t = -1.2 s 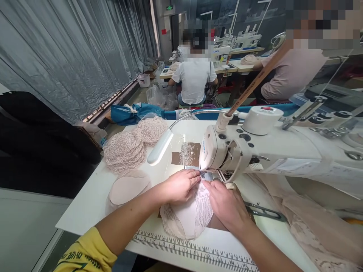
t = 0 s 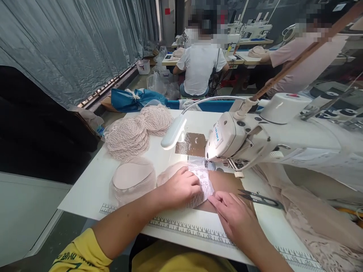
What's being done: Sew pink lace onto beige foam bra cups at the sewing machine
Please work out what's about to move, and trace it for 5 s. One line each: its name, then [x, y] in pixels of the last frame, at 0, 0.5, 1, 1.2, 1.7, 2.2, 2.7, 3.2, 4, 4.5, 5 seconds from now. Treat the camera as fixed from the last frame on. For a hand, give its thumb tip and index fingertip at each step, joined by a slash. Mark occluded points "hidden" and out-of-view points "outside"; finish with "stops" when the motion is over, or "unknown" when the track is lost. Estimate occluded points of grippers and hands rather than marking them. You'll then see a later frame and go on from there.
beige foam bra cup with pink lace: [185, 184] [184, 181] [183, 180] [183, 181] [183, 182] [182, 172] [183, 161] [184, 155] [188, 186] [186, 183] [188, 176]
left hand: [196, 191]/[198, 193] [199, 196]/[207, 195] [201, 197]/[208, 195] [200, 194]/[207, 188] [196, 193]/[204, 184] [195, 181]/[206, 172] [198, 175]/[208, 172] [196, 168]/[204, 165] [198, 179]/[193, 181] [200, 180]/[206, 174] [199, 180]/[207, 171]
right hand: [223, 206]/[208, 199] [222, 205]/[208, 199] [225, 201]/[208, 192] [224, 200]/[208, 193] [224, 200]/[210, 195] [220, 189]/[207, 186] [220, 183]/[205, 172] [219, 178]/[205, 170] [221, 177]/[209, 172] [217, 180]/[205, 172] [219, 178]/[206, 170]

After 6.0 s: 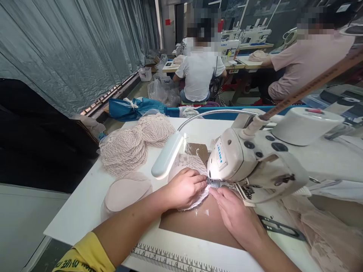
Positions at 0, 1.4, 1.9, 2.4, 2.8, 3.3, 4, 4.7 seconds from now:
beige foam bra cup with pink lace: [189, 181] [185, 178] [185, 177] [184, 175] [184, 173] [185, 165] [175, 158] [175, 158]
beige foam bra cup with pink lace: [126, 195] [126, 195] [126, 195] [126, 195] [126, 195] [126, 195] [119, 223] [195, 228]
left hand: [204, 192]/[210, 184] [205, 200]/[208, 189] [205, 200]/[208, 196] [205, 205]/[207, 200] [204, 198]/[207, 195] [195, 181]/[200, 176] [143, 181]/[138, 176] [194, 208]/[188, 208]
right hand: [221, 199]/[208, 188] [223, 197]/[209, 188] [224, 204]/[208, 194] [224, 204]/[209, 195] [222, 201]/[208, 191] [220, 199]/[208, 190] [216, 204]/[205, 192] [223, 210]/[216, 209]

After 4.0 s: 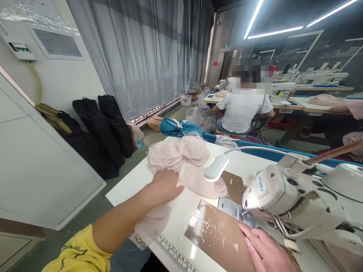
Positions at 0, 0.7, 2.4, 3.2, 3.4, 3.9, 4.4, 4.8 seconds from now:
beige foam bra cup with pink lace: [154, 212] [221, 256] [222, 248] [219, 239] [216, 230] [212, 223] [212, 219] [214, 219]
left hand: [182, 185]/[177, 180] [223, 231]/[217, 228] unknown
right hand: [248, 240]/[236, 224] [258, 245]/[248, 243] [250, 238]/[240, 223] [248, 235]/[240, 221] [254, 238]/[240, 222] [256, 243]/[239, 227] [257, 238]/[243, 223] [257, 234]/[244, 223]

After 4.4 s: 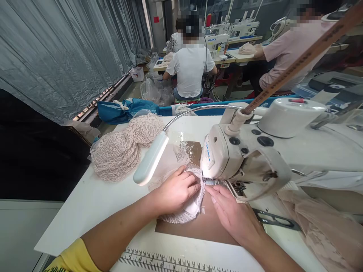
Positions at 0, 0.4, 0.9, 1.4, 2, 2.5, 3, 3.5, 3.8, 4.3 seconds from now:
beige foam bra cup with pink lace: [180, 196] [181, 197] [183, 197] [184, 196] [182, 192] [181, 191] [182, 192] [182, 193] [183, 192] [184, 188]
left hand: [194, 193]/[202, 186] [197, 200]/[207, 191] [174, 187]/[163, 192] [186, 195]/[182, 193] [181, 193]/[174, 191] [193, 193]/[200, 190] [191, 201]/[206, 195] [192, 198]/[204, 187] [194, 197]/[204, 185] [195, 193]/[205, 184]
right hand: [217, 196]/[205, 186] [216, 194]/[206, 187] [204, 217]/[196, 211] [204, 216]/[197, 208] [203, 215]/[196, 206] [203, 216]/[196, 207] [216, 201]/[203, 191] [218, 197]/[204, 186] stops

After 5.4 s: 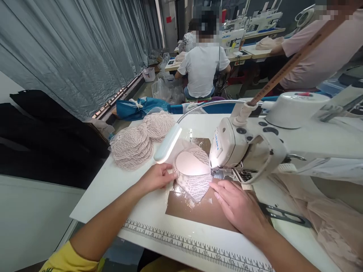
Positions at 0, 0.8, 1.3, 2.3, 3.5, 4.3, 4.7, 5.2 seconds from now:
left hand: [178, 174]/[173, 174] [174, 217]/[172, 218] [198, 186]/[194, 189] [204, 197]/[212, 183] [201, 192]/[211, 185] [201, 194]/[210, 193] [200, 194]/[210, 193] [203, 189]/[211, 181]
right hand: [220, 192]/[209, 185] [223, 190]/[213, 185] [224, 189]/[213, 182] [226, 194]/[211, 185] [225, 197]/[210, 189] [227, 199]/[210, 192] [226, 200]/[209, 193] [226, 201]/[212, 198]

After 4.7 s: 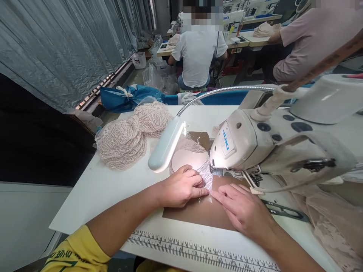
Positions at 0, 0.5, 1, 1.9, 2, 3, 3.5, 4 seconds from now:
beige foam bra cup with pink lace: [191, 167] [191, 166] [191, 165] [188, 176] [190, 180] [191, 177] stops
left hand: [200, 194]/[210, 192] [203, 188]/[212, 178] [204, 182]/[212, 175] [203, 189]/[192, 179] [203, 191]/[191, 184] [199, 194]/[199, 195] [203, 188]/[199, 190] [209, 197]/[212, 178]
right hand: [227, 198]/[209, 191] [227, 200]/[212, 197] [227, 189]/[211, 181] [228, 187]/[217, 177] [228, 186]/[216, 177] [225, 188]/[212, 178] [215, 188]/[215, 198] [223, 194]/[214, 193]

